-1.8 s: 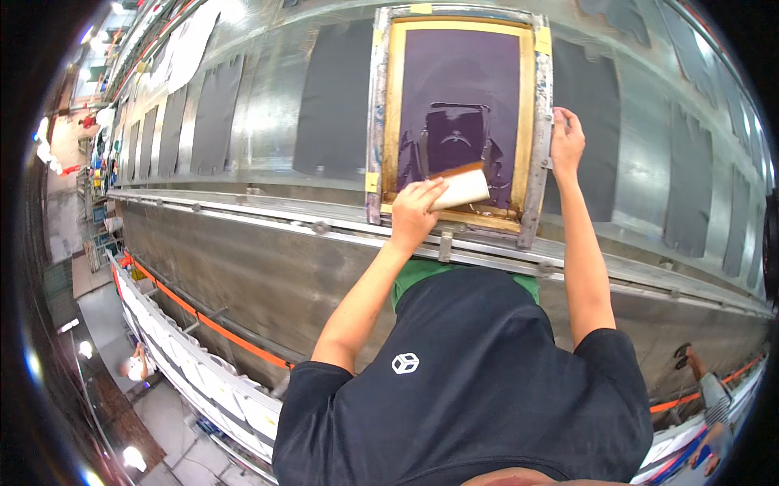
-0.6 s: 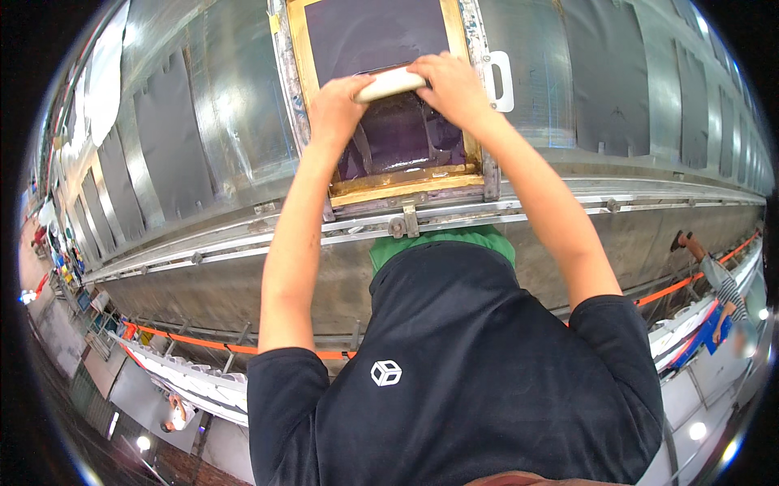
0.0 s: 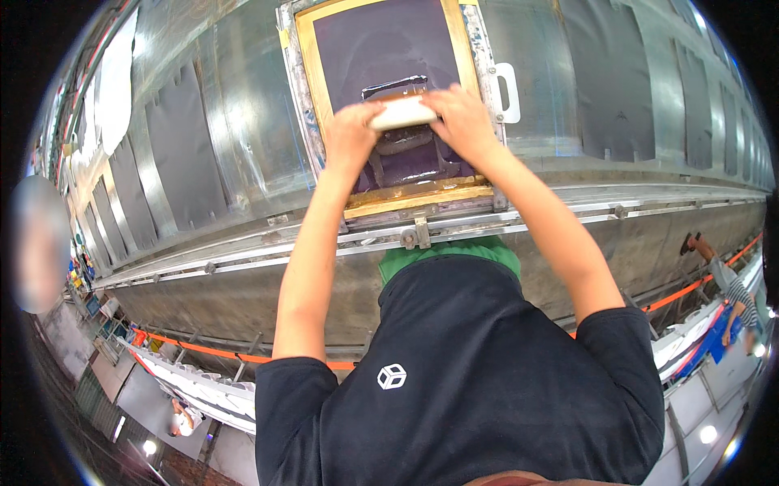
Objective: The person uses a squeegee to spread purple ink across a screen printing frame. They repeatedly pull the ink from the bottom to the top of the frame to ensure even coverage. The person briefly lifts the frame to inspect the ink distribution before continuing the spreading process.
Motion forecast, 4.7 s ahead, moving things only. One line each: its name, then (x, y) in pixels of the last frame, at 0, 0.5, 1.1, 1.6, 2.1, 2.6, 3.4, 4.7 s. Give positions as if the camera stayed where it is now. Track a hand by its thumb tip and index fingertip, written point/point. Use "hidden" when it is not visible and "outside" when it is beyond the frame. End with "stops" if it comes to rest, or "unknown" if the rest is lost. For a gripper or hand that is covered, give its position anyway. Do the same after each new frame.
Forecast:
purple screen printing frame: (393, 97) (393, 97) (398, 89) (304, 118) (192, 163) (208, 159) (201, 163) (227, 144)
wooden squeegee: (403, 112) (398, 95) (390, 92) (347, 178) (228, 209) (222, 205) (204, 170) (203, 158)
left hand: (370, 124)/(383, 103) (375, 108)/(380, 92) (369, 111)/(374, 90) (332, 204)/(332, 180) (226, 229)/(217, 213) (215, 221)/(212, 207) (198, 179)/(195, 167) (197, 174)/(195, 158)
right hand: (434, 120)/(425, 101) (433, 101)/(424, 82) (490, 65)/(491, 56) (420, 36)/(418, 30) (250, 108)/(252, 102) (255, 118)/(260, 108) (221, 168)/(210, 157) (271, 108)/(276, 96)

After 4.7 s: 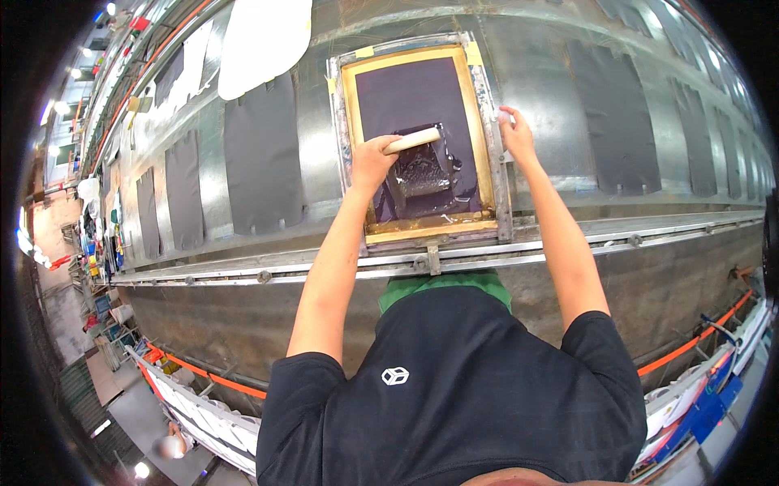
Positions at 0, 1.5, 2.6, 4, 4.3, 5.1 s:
purple screen printing frame: (420, 141) (274, 178) (274, 178) (209, 200) (196, 205) (198, 208)
wooden squeegee: (411, 140) (274, 179) (276, 190) (225, 247) (211, 249) (203, 216)
left hand: (395, 156)/(399, 136) (262, 190)/(264, 177) (266, 199)/(268, 185) (220, 260)/(217, 245) (207, 263)/(204, 250) (197, 226)/(197, 216)
right hand: (498, 118)/(499, 110) (281, 183)/(278, 159) (295, 192)/(284, 179) (246, 166)/(249, 162) (230, 179)/(232, 175) (214, 222)/(208, 209)

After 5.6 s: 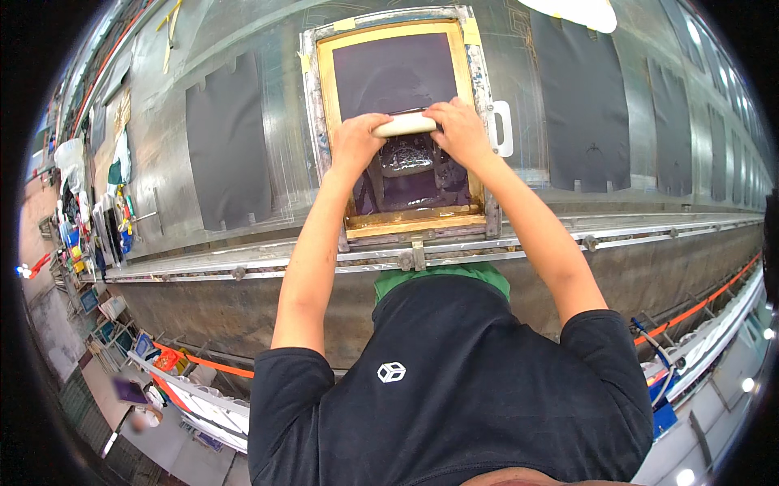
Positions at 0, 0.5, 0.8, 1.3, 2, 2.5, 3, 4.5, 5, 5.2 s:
purple screen printing frame: (400, 125) (400, 125) (400, 125) (398, 123) (256, 155) (245, 165) (241, 163) (241, 163) (245, 156) (236, 166)
wooden squeegee: (404, 124) (403, 120) (413, 187) (399, 133) (274, 213) (258, 230) (249, 188) (248, 191) (256, 210) (246, 231)
left hand: (382, 137)/(390, 121) (383, 136)/(389, 120) (388, 194)/(398, 178) (381, 153)/(387, 133) (264, 233)/(262, 214) (244, 240)/(246, 226) (236, 199)/(239, 186) (236, 202)/(236, 186) (243, 224)/(245, 211) (242, 244)/(235, 231)
right hand: (436, 137)/(428, 117) (437, 134)/(427, 115) (442, 196)/(435, 177) (490, 98)/(491, 90) (329, 113)/(331, 109) (311, 126)/(319, 119) (272, 195)/(261, 179) (282, 186)/(287, 161) (313, 116)/(318, 111) (315, 117)/(317, 108)

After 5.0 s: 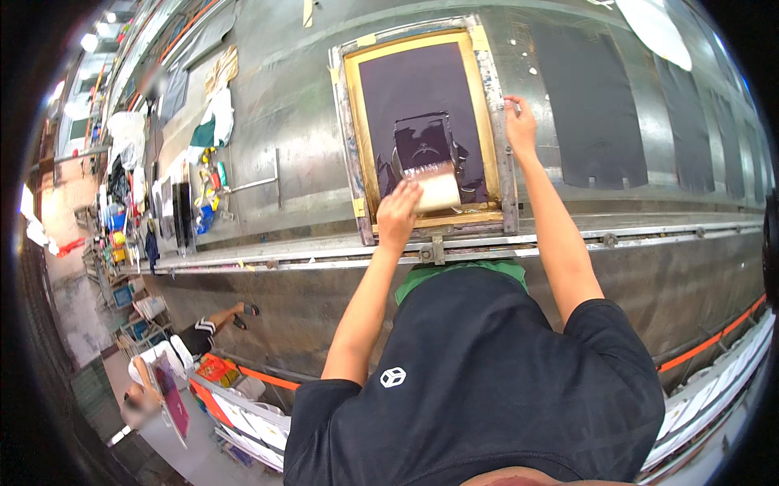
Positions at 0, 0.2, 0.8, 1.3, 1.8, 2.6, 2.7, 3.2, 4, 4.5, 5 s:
purple screen printing frame: (422, 129) (417, 135) (311, 134) (178, 236) (143, 292) (123, 280) (121, 283) (134, 324) (132, 329) (130, 327) (125, 315)
wooden squeegee: (432, 190) (420, 211) (268, 219) (184, 297) (163, 331) (133, 309) (131, 310) (149, 345) (142, 346) (138, 342) (132, 330)
left hand: (408, 205)/(419, 189) (407, 228)/(403, 210) (264, 241)/(265, 212) (187, 312)/(188, 297) (166, 340)/(168, 335) (135, 316)/(137, 312) (133, 316)/(135, 313) (149, 346)/(152, 346) (141, 348)/(144, 349) (137, 343)/(140, 344) (131, 334)/(133, 333)
right hand: (506, 103)/(505, 101) (514, 103)/(511, 96) (503, 29)/(497, 17) (193, 135)/(210, 134) (119, 245)/(126, 245) (106, 246)/(110, 242) (106, 250)/(109, 247) (121, 299)/(126, 301) (122, 309)/(126, 310) (121, 308)/(124, 309) (119, 300)/(122, 302)

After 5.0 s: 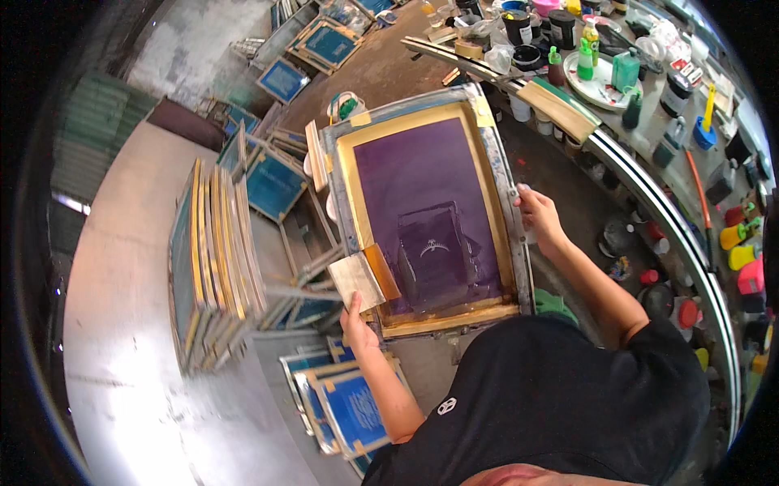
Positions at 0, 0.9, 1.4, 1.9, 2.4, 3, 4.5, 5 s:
purple screen printing frame: (426, 216) (327, 82) (333, 40) (355, 13) (397, 5) (422, 8) (430, 6) (430, 6)
wooden squeegee: (363, 279) (296, 148) (297, 83) (330, 38) (390, 10) (418, 7) (425, 23) (417, 26)
clear plastic bottle of yellow liquid: (430, 11) (430, 11) (430, 11) (430, 11) (430, 11) (430, 11) (401, 21) (395, 25)
left hand: (351, 294)/(351, 287) (291, 149)/(297, 156) (301, 80)/(310, 85) (325, 38)/(330, 40) (383, 8)/(388, 11) (413, 5)/(418, 9) (419, 24)/(424, 21) (419, 22)/(422, 24)
right hand: (519, 184)/(514, 202) (359, 71)/(361, 72) (364, 36)/(360, 35) (385, 17)/(386, 16) (424, 18)/(427, 17) (445, 26)/(448, 27) (405, 23)/(408, 30) (396, 29)/(401, 34)

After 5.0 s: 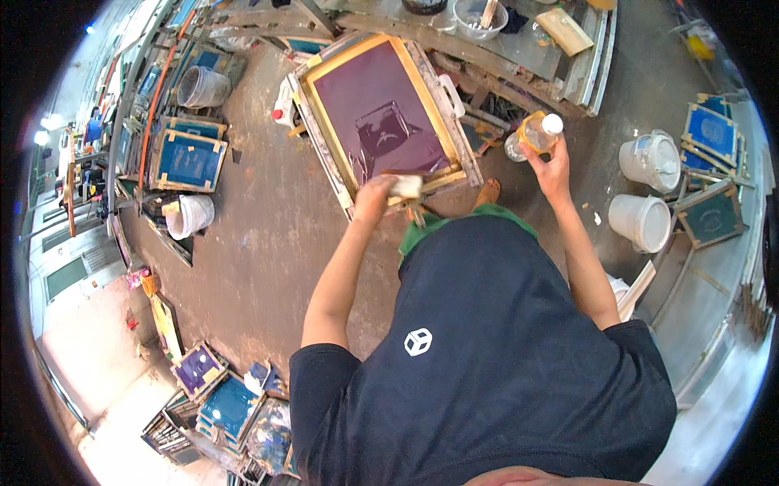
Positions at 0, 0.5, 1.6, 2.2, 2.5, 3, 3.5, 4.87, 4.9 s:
wooden squeegee: (403, 187) (407, 155) (355, 183) (399, 166) (364, 179) (351, 170) (400, 153) (416, 167) (428, 160)
clear plastic bottle of yellow liquid: (533, 135) (485, 152) (469, 153) (491, 135) (489, 149) (465, 154) (474, 146) (565, 33) (565, 33)
left hand: (388, 188)/(394, 177) (410, 171)/(402, 169) (365, 191)/(360, 196) (403, 174)/(399, 175) (378, 187)/(372, 188) (359, 180)/(356, 183) (406, 161)/(404, 162) (415, 189)/(409, 169) (421, 186)/(418, 165)
right hand: (521, 148)/(539, 126) (487, 170)/(480, 136) (468, 161)/(458, 146) (488, 153)/(493, 119) (494, 167)/(492, 132) (460, 158)/(457, 154) (481, 160)/(473, 127) (542, 96)/(558, 92) (530, 112)/(545, 106)

